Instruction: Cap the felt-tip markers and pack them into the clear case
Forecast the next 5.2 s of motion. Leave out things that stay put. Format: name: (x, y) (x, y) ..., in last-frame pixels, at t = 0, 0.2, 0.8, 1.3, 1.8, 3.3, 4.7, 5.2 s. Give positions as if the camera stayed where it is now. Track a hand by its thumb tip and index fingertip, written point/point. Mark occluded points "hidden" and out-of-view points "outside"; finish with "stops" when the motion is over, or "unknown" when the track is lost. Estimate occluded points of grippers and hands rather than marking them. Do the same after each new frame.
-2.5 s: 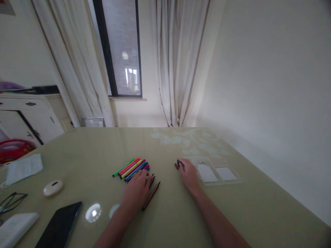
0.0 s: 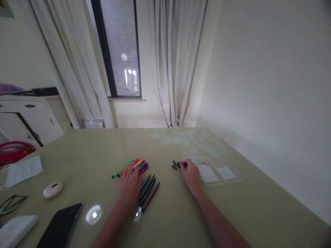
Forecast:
light blue marker: (139, 170) (139, 170) (139, 170) (139, 170) (139, 170) (139, 170) (151, 176) (138, 181)
blue marker: (142, 166) (142, 166) (142, 166) (142, 166) (142, 169) (141, 172) hidden (141, 183)
crimson marker: (143, 169) (145, 173) (161, 177) (141, 172) (144, 184) stops
crimson marker cap: (146, 167) (148, 171) (166, 176) (181, 162) (178, 165) hidden hidden hidden
left hand: (140, 174)/(141, 172) (141, 174)/(140, 176) (158, 181)/(158, 184) (140, 175)/(140, 172) (139, 172)/(139, 171) (142, 173)/(141, 175) (153, 177)/(153, 170) (136, 169)/(138, 167)
right hand: (181, 163)/(181, 165) (179, 162)/(178, 164) (159, 177)/(159, 180) (180, 160)/(177, 161) (176, 165)/(174, 164) (177, 164)/(175, 163) (169, 167)/(168, 172) (180, 163)/(178, 160)

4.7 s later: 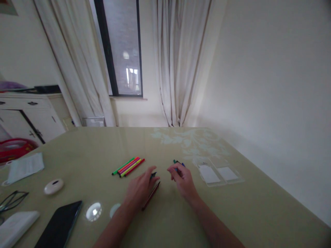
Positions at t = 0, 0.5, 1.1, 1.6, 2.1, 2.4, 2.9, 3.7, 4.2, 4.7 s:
yellow marker: (131, 167) (131, 167) (131, 167) (131, 167) (131, 167) (132, 167) (150, 171) (156, 179) (156, 178) (146, 171)
red marker: (134, 167) (139, 163) (152, 174) (153, 179) (139, 172) (130, 181) stops
light blue marker: (152, 175) (136, 181) stops
yellow marker cap: hidden hidden (139, 161) (139, 161) (139, 161) (139, 160) (160, 166) (165, 176) (164, 175) (166, 168)
red marker cap: (143, 161) (143, 160) (165, 167) (169, 172) (182, 164) hidden hidden hidden hidden hidden
left hand: (154, 175)/(153, 169) (137, 167)/(138, 165) (151, 170)/(150, 172) (157, 178)/(154, 180) (137, 169)/(136, 174) (131, 168)/(132, 167) (148, 170)/(148, 171) (157, 179)/(158, 182) (157, 181)/(161, 177) (149, 173)/(149, 166)
right hand: (170, 166)/(168, 171) (180, 162)/(179, 159) (166, 171)/(164, 165) (164, 172)/(162, 175) (180, 164)/(177, 162) (180, 164)/(178, 162) (165, 171)/(164, 165) (160, 176)/(159, 182) (160, 174)/(160, 182) (168, 166)/(165, 171)

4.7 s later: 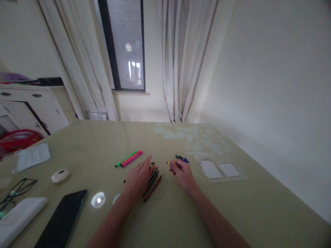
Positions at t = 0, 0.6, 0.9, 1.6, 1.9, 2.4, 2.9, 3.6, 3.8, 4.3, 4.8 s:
bright green marker: (126, 159) (126, 159) (126, 159) (126, 159) (126, 159) (126, 159) (126, 159) (126, 159) (126, 159) (130, 159) (159, 168)
orange marker: (131, 158) (131, 158) (131, 158) (131, 158) (131, 158) (135, 158) (154, 163) (145, 160) (141, 163) (130, 169) (130, 169)
magenta marker: (132, 159) (132, 159) (138, 158) (156, 174) hidden hidden hidden hidden hidden (132, 170) (132, 170)
yellow marker: (149, 165) (137, 170) stops
yellow marker cap: (169, 163) (183, 160) stops
orange marker cap: hidden hidden hidden (140, 152) (140, 152) (138, 155) (160, 161) (170, 164) (181, 159) (182, 159) (182, 164)
left hand: (152, 167)/(152, 160) (132, 161)/(131, 162) (135, 159)/(134, 161) (161, 172)/(156, 176) (138, 161)/(139, 161) (131, 160)/(132, 159) (150, 165)/(153, 164) (152, 166)/(147, 161) (135, 161)/(135, 161) (126, 162)/(127, 160) (155, 168)/(158, 167)
right hand: (170, 161)/(167, 165) (183, 160)/(183, 160) (180, 158)/(179, 159) (165, 166)/(165, 173) (183, 154)/(181, 157) (182, 157)/(182, 159) (169, 163)/(167, 160) (169, 163)/(167, 166) (178, 158)/(176, 157) (181, 158)/(181, 159) (168, 164)/(166, 164)

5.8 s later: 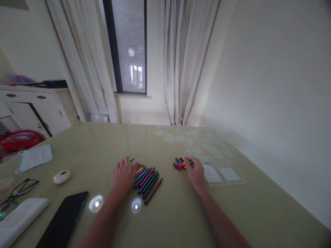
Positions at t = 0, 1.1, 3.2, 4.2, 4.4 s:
bright green marker: (131, 161) hidden hidden (137, 166) (137, 166)
crimson marker: (146, 179) (146, 168) (150, 173) stops
left hand: (136, 164)/(131, 159) (141, 174)/(140, 160) (132, 170)/(124, 164) (140, 163)/(131, 161) (141, 159)/(132, 156)

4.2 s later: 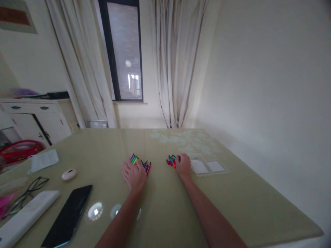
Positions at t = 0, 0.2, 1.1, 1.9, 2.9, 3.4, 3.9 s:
left hand: (137, 161)/(129, 161) (138, 157)/(130, 156) (154, 162)/(148, 151) (145, 168)/(141, 161) (125, 160)/(126, 163) (123, 161)/(123, 164) (123, 162)/(123, 166)
right hand: (177, 156)/(176, 157) (178, 156)/(176, 157) (181, 155)/(180, 156) (175, 159)/(174, 156) (176, 160)/(174, 159) (178, 162)/(175, 160) (178, 163)/(176, 163)

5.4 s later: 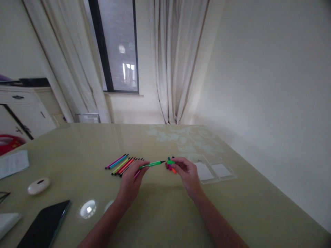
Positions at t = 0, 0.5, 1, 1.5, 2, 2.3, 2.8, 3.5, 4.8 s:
bright green marker: (152, 164) (153, 166) (157, 168) (159, 170) (156, 176) (155, 195) (157, 200) stops
crimson marker: (138, 172) (138, 172) (138, 172) (138, 172) (138, 172) (140, 170) (144, 170) (146, 165) (156, 171)
bright green marker cap: (171, 163) (170, 163) (169, 167) (169, 168) (167, 172) (166, 188) (169, 194) stops
left hand: (147, 166)/(149, 164) (148, 167)/(151, 165) (152, 170)/(154, 167) (153, 171)/(155, 169) (141, 162)/(145, 162) (138, 167)/(137, 171) (142, 170)/(140, 174) (147, 166)/(147, 165) (152, 172)/(154, 169)
right hand: (172, 164)/(172, 161) (171, 165)/(171, 161) (169, 168)/(169, 165) (169, 170)/(169, 166) (168, 174)/(168, 170) (167, 191)/(167, 188) (173, 166)/(171, 163) (171, 165)/(169, 164) (166, 171)/(167, 168)

